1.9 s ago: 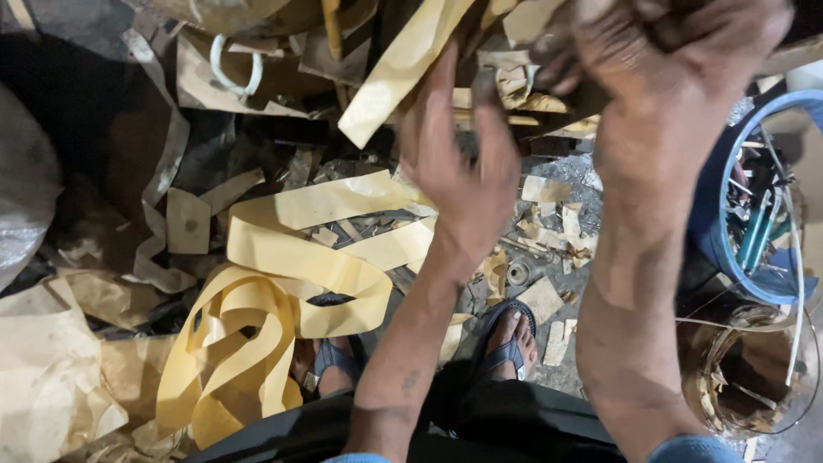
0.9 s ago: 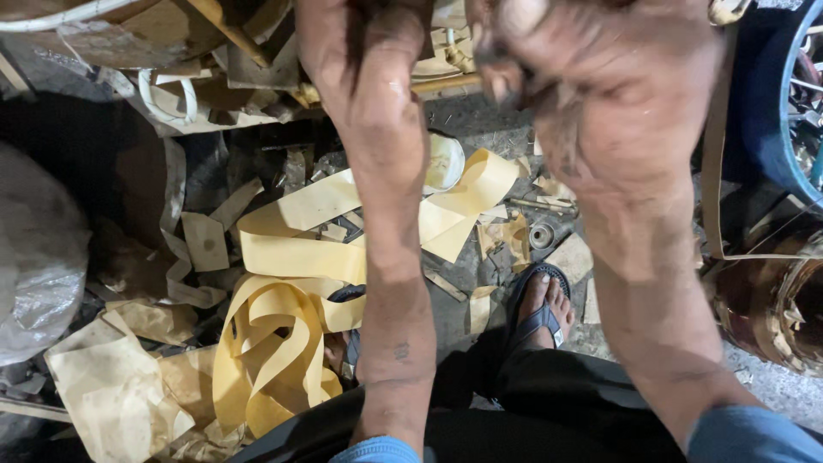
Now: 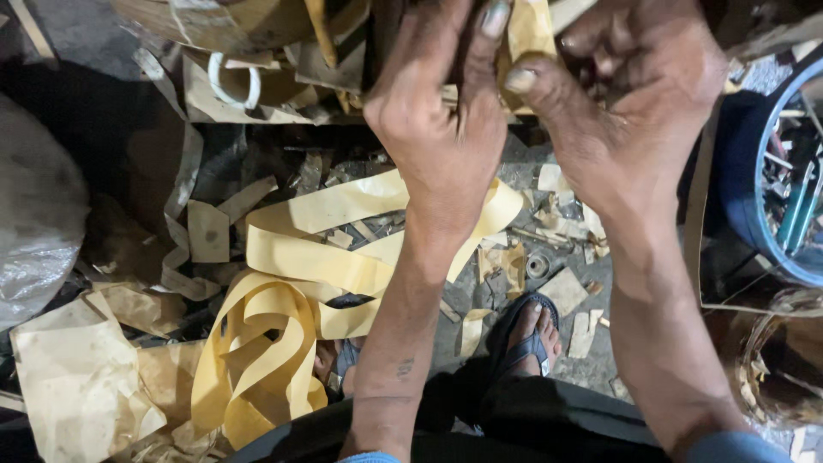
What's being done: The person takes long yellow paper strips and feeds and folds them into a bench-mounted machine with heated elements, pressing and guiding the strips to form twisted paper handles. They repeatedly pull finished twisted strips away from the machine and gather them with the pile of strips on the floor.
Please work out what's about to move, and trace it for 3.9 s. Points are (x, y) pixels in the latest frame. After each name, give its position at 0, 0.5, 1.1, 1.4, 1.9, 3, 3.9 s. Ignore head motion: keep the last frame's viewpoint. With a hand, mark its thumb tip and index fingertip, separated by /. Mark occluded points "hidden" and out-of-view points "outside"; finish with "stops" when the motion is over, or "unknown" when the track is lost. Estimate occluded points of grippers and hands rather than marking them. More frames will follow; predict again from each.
short yellow paper strip: (530, 32) (478, 17) (371, 86) (388, 61) (385, 14) (495, 22) outside
left hand: (471, 47)/outside (483, 39)/outside (429, 49)/(411, 18) (445, 118)/(437, 54) (465, 66)/(495, 34) (453, 17)/outside outside
right hand: (513, 70)/(569, 44) (432, 158)/(443, 73) outside/(498, 26) outside (509, 41)/outside (505, 72)/(553, 58) outside

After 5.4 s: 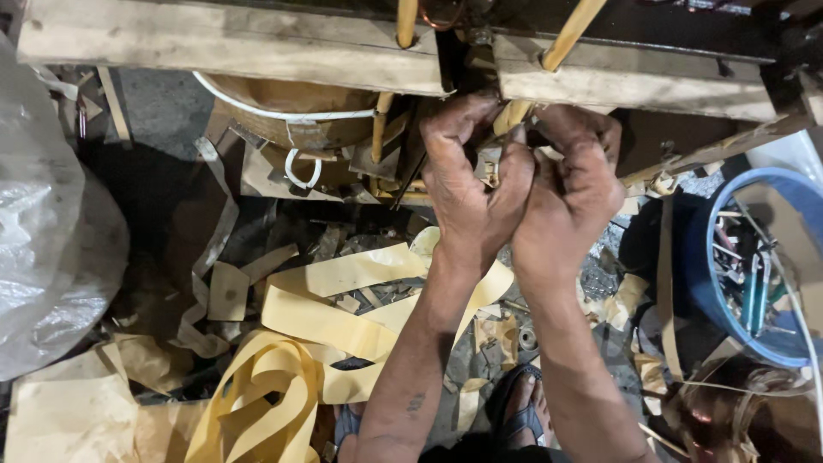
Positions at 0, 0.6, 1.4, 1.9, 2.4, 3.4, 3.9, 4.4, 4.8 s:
short yellow paper strip: (512, 116) (525, 108) (556, 113) (495, 89) (494, 67) (534, 101) (541, 103) (548, 104) (553, 105)
left hand: (519, 140)/(482, 104) (527, 131)/(506, 101) (548, 127)/(519, 78) (529, 99)/(530, 94) (473, 124)/(486, 94) (531, 127)/(504, 95) (508, 142)/(484, 128) (501, 132)/(479, 134) (544, 114)/(512, 85)
right hand: (540, 155)/(540, 124) (563, 124)/(571, 104) (585, 117)/(613, 150) (562, 152)/(565, 128) (531, 83)/(549, 137) (544, 125)/(554, 114) (660, 167)/(709, 140) (459, 285)/(452, 257) (464, 281)/(457, 244)

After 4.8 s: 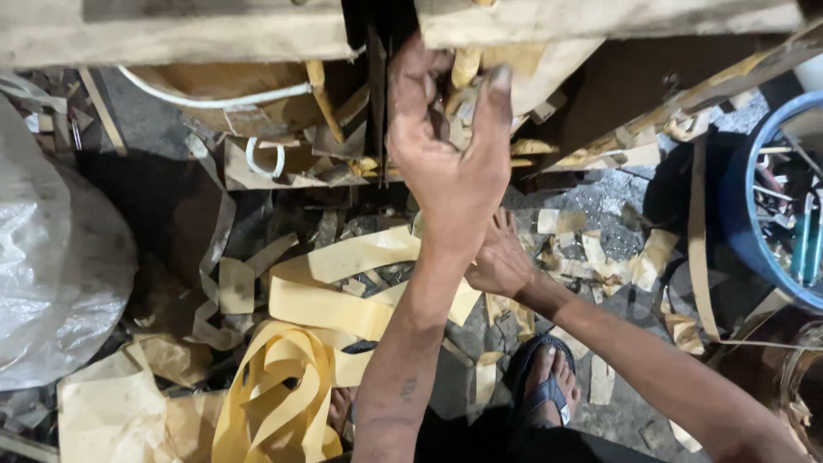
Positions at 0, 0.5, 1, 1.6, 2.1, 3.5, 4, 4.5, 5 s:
left hand: (503, 71)/(461, 40) (462, 104)/(442, 40) (479, 93)/(457, 34) (494, 68)/(468, 40) (462, 33)/(479, 56) (483, 124)/(437, 67) (476, 112)/(440, 72) (438, 74)/(384, 112) (370, 188)/(362, 167)
right hand: (466, 259)/(455, 221) (558, 106)/(547, 33) (514, 71)/(541, 80) (393, 108)/(398, 108) (577, 276)/(562, 272) (544, 306)/(526, 278) (536, 323)/(542, 315) (521, 325)/(508, 319) (537, 324)/(506, 299)

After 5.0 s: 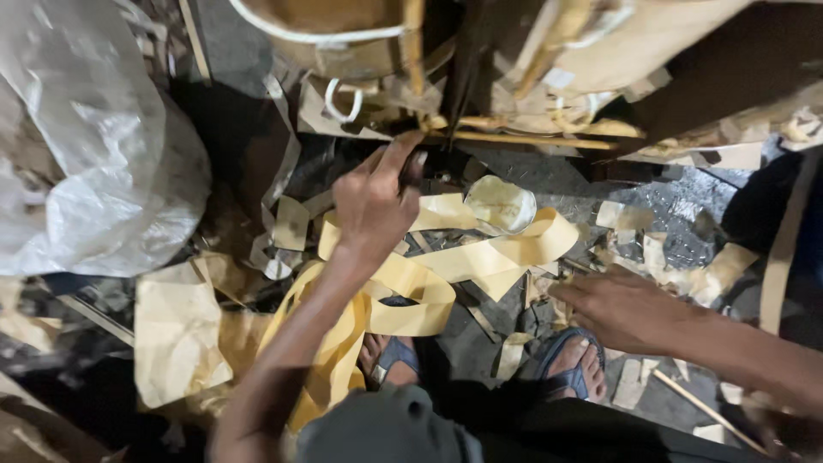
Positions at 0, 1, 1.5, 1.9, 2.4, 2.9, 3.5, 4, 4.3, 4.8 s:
long looped yellow paper ribbon: (366, 293) (366, 293) (366, 293) (366, 293) (366, 293) (339, 292) (397, 276) (378, 270) stops
left hand: (426, 152)/(422, 130) (441, 120)/(428, 111) (427, 138)/(421, 108) (413, 158)/(399, 130) (435, 277)/(470, 240) (465, 305)/(479, 268) (433, 140)/(425, 126) (425, 136)/(416, 133) (423, 140)/(415, 132) (426, 140)/(422, 130)
right hand: (568, 316)/(541, 286) (513, 120)/(513, 129) (509, 193)/(515, 144) (519, 265)/(507, 237) (539, 314)/(527, 299) (508, 307)/(494, 254) (511, 297)/(506, 249) (477, 200)/(476, 169) (491, 207)/(473, 170) (502, 179)/(467, 144)

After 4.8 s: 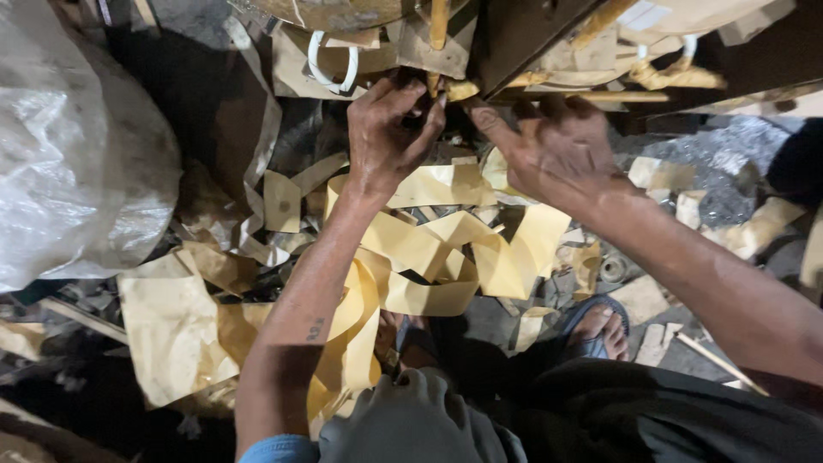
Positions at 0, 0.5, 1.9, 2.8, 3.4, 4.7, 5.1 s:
long looped yellow paper ribbon: (379, 257) (379, 257) (351, 277) (379, 271) (414, 245) (439, 263) (342, 260)
left hand: (438, 104)/(432, 91) (440, 94)/(421, 75) (457, 263)/(462, 243) (333, 228)/(336, 233) (562, 336)/(613, 287) (508, 320)/(522, 285) (531, 307)/(553, 277)
right hand: (525, 144)/(483, 102) (490, 153)/(475, 99) (542, 244)/(522, 238) (662, 316)/(658, 292) (647, 344)/(619, 332) (644, 298)/(623, 284) (609, 286)/(603, 274)

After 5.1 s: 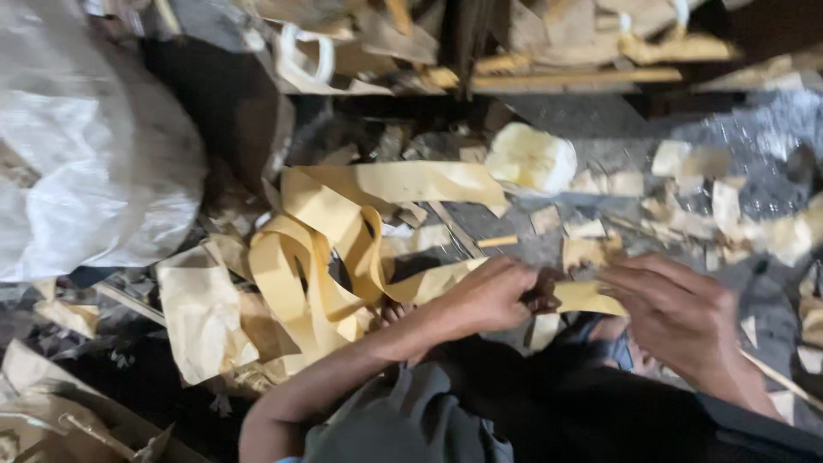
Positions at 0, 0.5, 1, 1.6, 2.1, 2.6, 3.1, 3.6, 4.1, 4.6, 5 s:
narrow yellow paper strip: (589, 298) (559, 233) (536, 241) (497, 225) (487, 232) (490, 234) (460, 228) (513, 275) (493, 226) (506, 296) (461, 281)
left hand: (534, 303)/(559, 272) (446, 223)/(447, 223) (440, 217)/(432, 205) (498, 223)/(480, 206) (469, 198)/(462, 188) (457, 190)/(452, 182) (383, 167)/(373, 165) (505, 224)/(499, 205) (499, 195)/(488, 180) (486, 217)/(487, 208) (475, 221)/(477, 210)
right hand: (615, 281)/(608, 268) (681, 241)/(681, 217) (656, 275)/(648, 256) (514, 251)/(505, 234) (508, 265)/(514, 261) (518, 273)/(518, 264) (586, 314)/(580, 308) (540, 197)/(546, 174) (512, 213)/(530, 183) (509, 240)/(535, 193) (533, 195)/(480, 178)

